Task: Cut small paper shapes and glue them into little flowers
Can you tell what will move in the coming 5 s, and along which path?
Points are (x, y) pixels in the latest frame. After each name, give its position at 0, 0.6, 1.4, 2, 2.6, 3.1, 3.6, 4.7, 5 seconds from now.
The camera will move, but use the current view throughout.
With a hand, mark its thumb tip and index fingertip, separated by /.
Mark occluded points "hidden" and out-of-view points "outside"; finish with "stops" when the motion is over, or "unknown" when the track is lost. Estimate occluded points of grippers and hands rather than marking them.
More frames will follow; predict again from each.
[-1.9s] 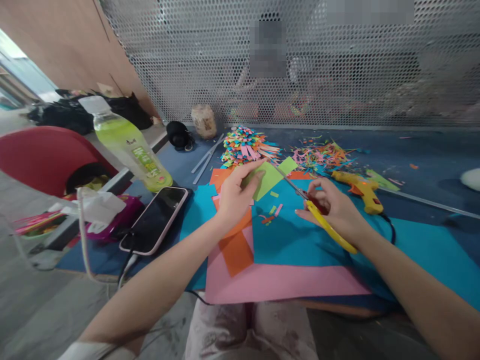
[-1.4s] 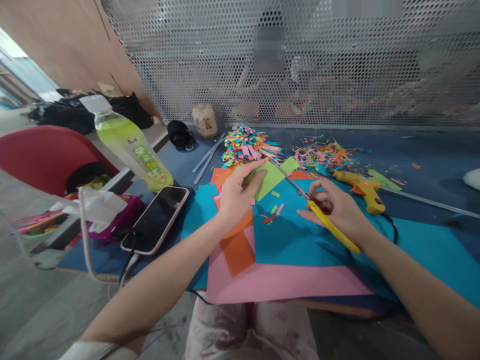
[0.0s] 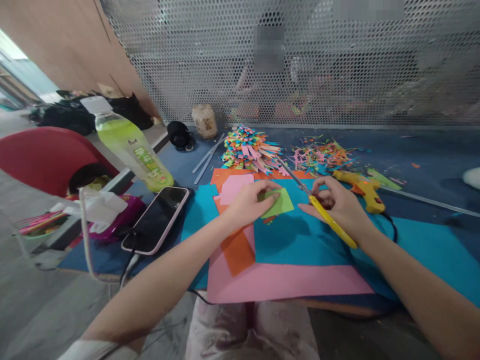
yellow-handled scissors: (313, 200) (312, 202) (310, 203) (310, 202) (309, 203) (308, 203) (297, 221) (304, 211) (304, 211)
larger green paper piece: (277, 203) (264, 216) (264, 216) (270, 229) (264, 223) (260, 219) (256, 222) hidden hidden
left hand: (278, 195)/(282, 192) (259, 192)/(269, 183) (275, 224)/(273, 190) (280, 252)/(285, 214) (275, 209)/(278, 197) (261, 206)/(277, 197) (273, 220)/(276, 196) (271, 220)/(282, 210) (268, 216)/(280, 206)
right hand: (299, 208)/(314, 194) (298, 208)/(313, 195) (298, 210)/(311, 196) (299, 209)/(312, 195) (298, 210)/(310, 196) (297, 210)/(309, 197) (290, 232)/(292, 207) (296, 221)/(299, 196) (295, 219)/(301, 196)

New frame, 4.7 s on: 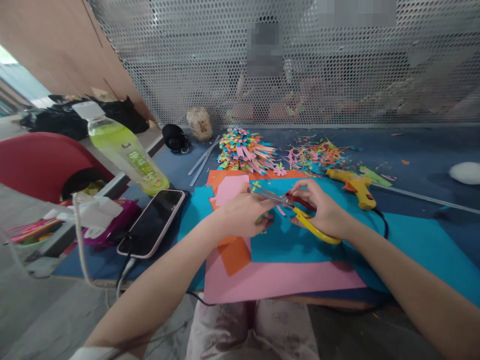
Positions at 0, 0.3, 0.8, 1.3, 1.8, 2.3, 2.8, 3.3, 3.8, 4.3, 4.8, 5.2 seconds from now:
yellow-handled scissors: (298, 210) (298, 210) (301, 204) (305, 199) (302, 202) (304, 202) (303, 202) (303, 202) (297, 210) (294, 213) (297, 210) (301, 205)
left hand: (266, 220)/(277, 210) (264, 216)/(275, 205) (272, 232)/(295, 205) (313, 313)/(350, 287) (286, 250)/(291, 244) (273, 217)/(271, 202) (264, 219)/(281, 214) (267, 226)/(282, 219) (263, 220)/(275, 213) (267, 224)/(276, 215) (268, 224)/(278, 219) (260, 221)/(272, 207)
right hand: (290, 219)/(293, 195) (290, 218)/(295, 195) (291, 214)/(299, 191) (292, 210)/(304, 186) (292, 213)/(302, 188) (293, 213)/(302, 190) (292, 213)/(302, 190) (290, 214)/(300, 191) (289, 216)/(291, 193) (290, 219)/(286, 194) (291, 217)/(288, 188) (293, 214)/(293, 184)

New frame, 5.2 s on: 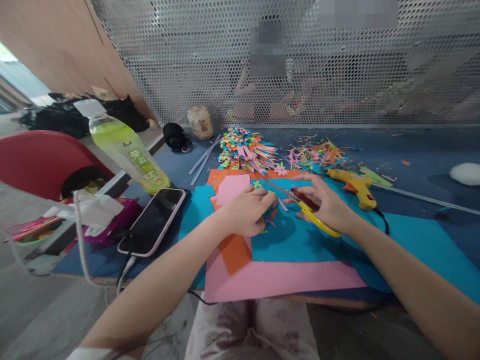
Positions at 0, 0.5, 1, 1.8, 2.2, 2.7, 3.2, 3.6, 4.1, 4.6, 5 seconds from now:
yellow-handled scissors: (302, 204) (300, 207) (292, 229) (306, 211) (306, 212) (306, 212) (304, 212) stops
thin pink paper strip: (283, 205) (283, 205) hidden hidden hidden (297, 259) (295, 260) (295, 260) hidden hidden hidden
left hand: (260, 220)/(273, 206) (257, 215)/(264, 211) (257, 213)/(265, 212) (256, 219)/(264, 218) (256, 223)/(265, 222) (265, 239)/(282, 240) (266, 268)/(267, 227) (298, 279)/(295, 233) (316, 317)/(319, 250) (336, 358)/(348, 278) (325, 328)/(329, 256)
right hand: (294, 213)/(294, 183) (293, 215)/(291, 184) (295, 237)/(276, 199) (302, 218)/(290, 185) (302, 219)/(290, 186) (302, 220)/(289, 186) (301, 219)/(289, 184) (302, 219)/(289, 185) (299, 218)/(289, 183) stops

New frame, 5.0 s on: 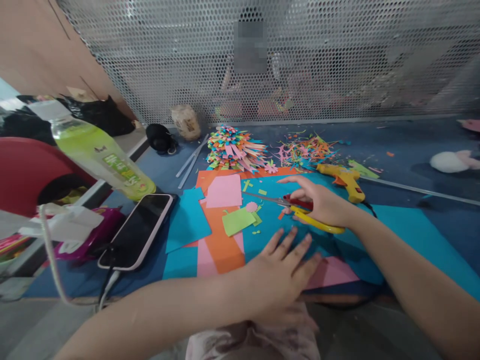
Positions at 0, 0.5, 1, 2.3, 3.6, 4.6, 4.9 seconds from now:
yellow-handled scissors: (294, 207) (295, 205) (293, 203) (300, 192) (305, 190) (301, 200) (298, 204)
small green paper piece: (256, 219) (256, 219) (256, 219) (256, 219) hidden (252, 173) (256, 177)
left hand: (320, 328)/(322, 253) (316, 278)/(307, 229) (283, 225)/(275, 204) outside/(372, 318) (273, 232)/(265, 229) (258, 177)/(252, 188) (262, 180)/(256, 192)
right hand: (290, 215)/(279, 183) (288, 213)/(281, 182) (289, 210)/(281, 179) (291, 196)/(289, 176) (293, 203)/(290, 174) (288, 213)/(284, 183) (286, 219)/(281, 187)

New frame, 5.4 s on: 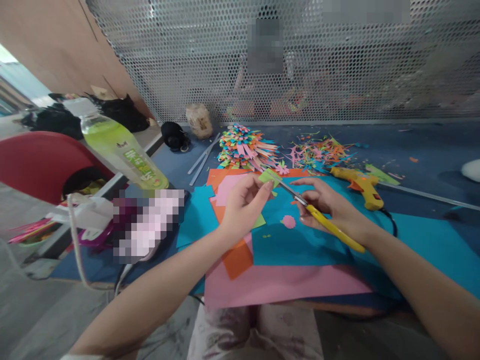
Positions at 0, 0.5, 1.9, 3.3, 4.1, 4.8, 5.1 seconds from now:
small green paper piece: (270, 178) (269, 178) (268, 179) (269, 206) (265, 188) (262, 171) (264, 170)
left hand: (274, 182)/(268, 194) (276, 183)/(268, 194) (274, 183)/(273, 188) (276, 182)/(275, 185) (269, 205)/(260, 203) (268, 177)/(263, 178) (268, 174)/(261, 180)
right hand: (297, 221)/(294, 189) (297, 220)/(294, 188) (298, 213)/(297, 185) stops

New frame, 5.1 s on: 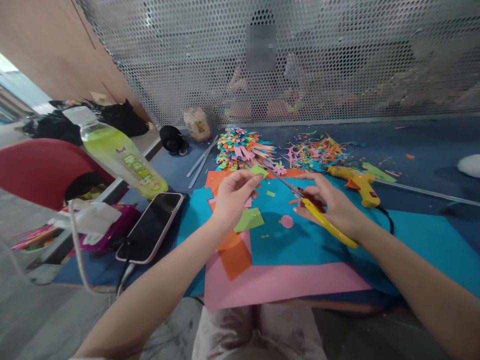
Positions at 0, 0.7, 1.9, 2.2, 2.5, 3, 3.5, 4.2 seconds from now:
small green paper piece: (259, 172) (264, 176) (265, 176) (265, 177) (265, 177) (270, 182) (265, 181) (261, 177)
left hand: (264, 176)/(257, 181) (269, 180)/(264, 186) (270, 181)/(266, 188) (271, 181)/(266, 188) (272, 182)/(266, 188) (277, 186)/(271, 192) (273, 183)/(269, 189) (268, 178)/(264, 185)

